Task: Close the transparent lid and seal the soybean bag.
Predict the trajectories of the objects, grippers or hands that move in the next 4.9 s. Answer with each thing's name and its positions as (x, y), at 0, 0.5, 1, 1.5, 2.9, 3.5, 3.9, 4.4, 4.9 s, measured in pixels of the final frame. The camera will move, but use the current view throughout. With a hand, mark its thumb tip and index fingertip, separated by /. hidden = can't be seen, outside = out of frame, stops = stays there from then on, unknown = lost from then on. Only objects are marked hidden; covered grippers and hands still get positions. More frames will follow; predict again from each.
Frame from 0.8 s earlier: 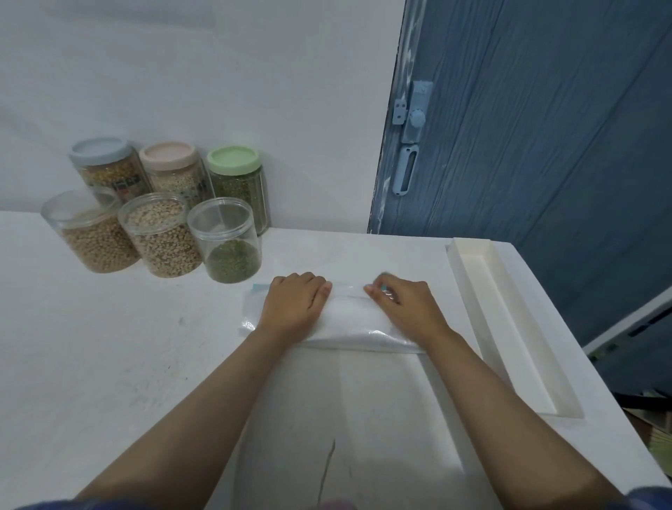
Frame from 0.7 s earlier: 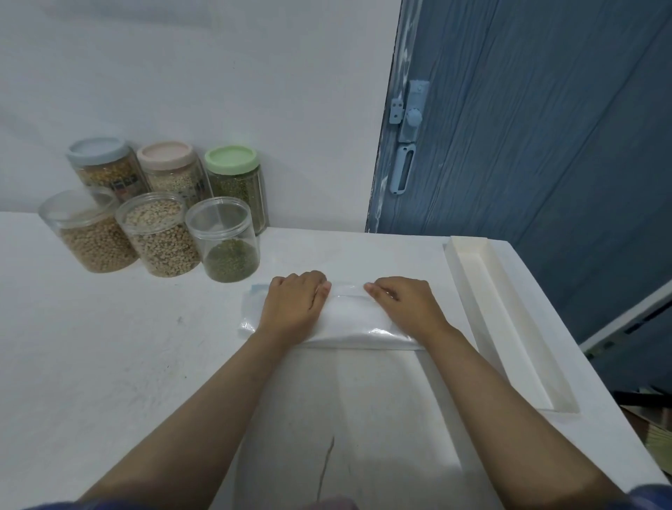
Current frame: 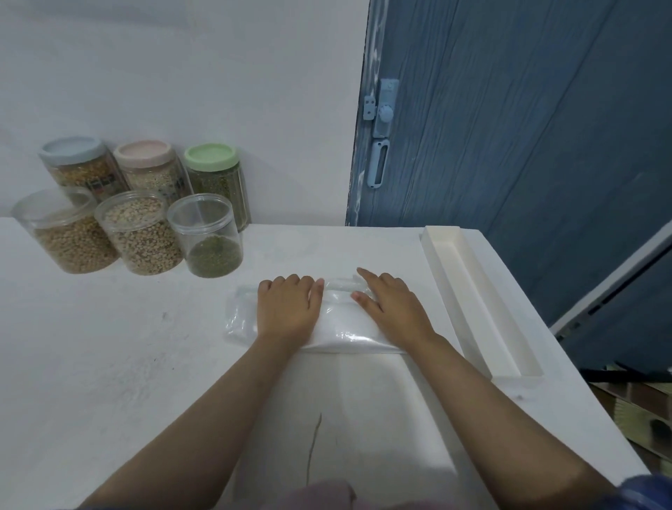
clear plastic zip bag: (329, 319) (328, 332) (330, 348) (327, 356) (356, 271) (356, 279) (358, 281) stops
long white rectangular tray: (478, 299) (477, 292) (356, 272) (366, 285) stops
left hand: (316, 280)/(308, 292) (314, 298)/(309, 310) (313, 312)/(304, 327) (303, 315)/(302, 334) (338, 238)/(341, 235) (344, 252)/(337, 261) (350, 255)/(322, 271) (334, 250)/(318, 267) (316, 255)/(312, 273)
right hand: (355, 291)/(359, 269) (451, 293)/(453, 287) (364, 281)/(351, 283) (331, 344)/(338, 310) (370, 247)/(374, 234) (376, 264)/(381, 275) (381, 262)/(377, 267) (392, 260)/(410, 284) (407, 263)/(405, 274)

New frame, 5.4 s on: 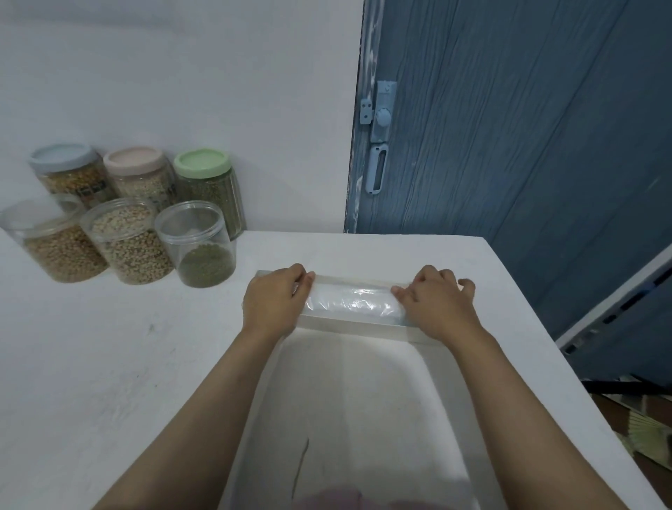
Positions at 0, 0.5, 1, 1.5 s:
clear plastic zip bag: (353, 303) (349, 304) (329, 267) (328, 246)
long white rectangular tray: (352, 323) (346, 327) (327, 276) (322, 244)
left hand: (306, 271)/(297, 291) (301, 277)/(304, 273) (285, 250)/(288, 252) (287, 217)/(285, 235)
right hand: (399, 283)/(406, 300) (396, 294)/(405, 286) (373, 253)/(377, 247) (369, 232)/(375, 232)

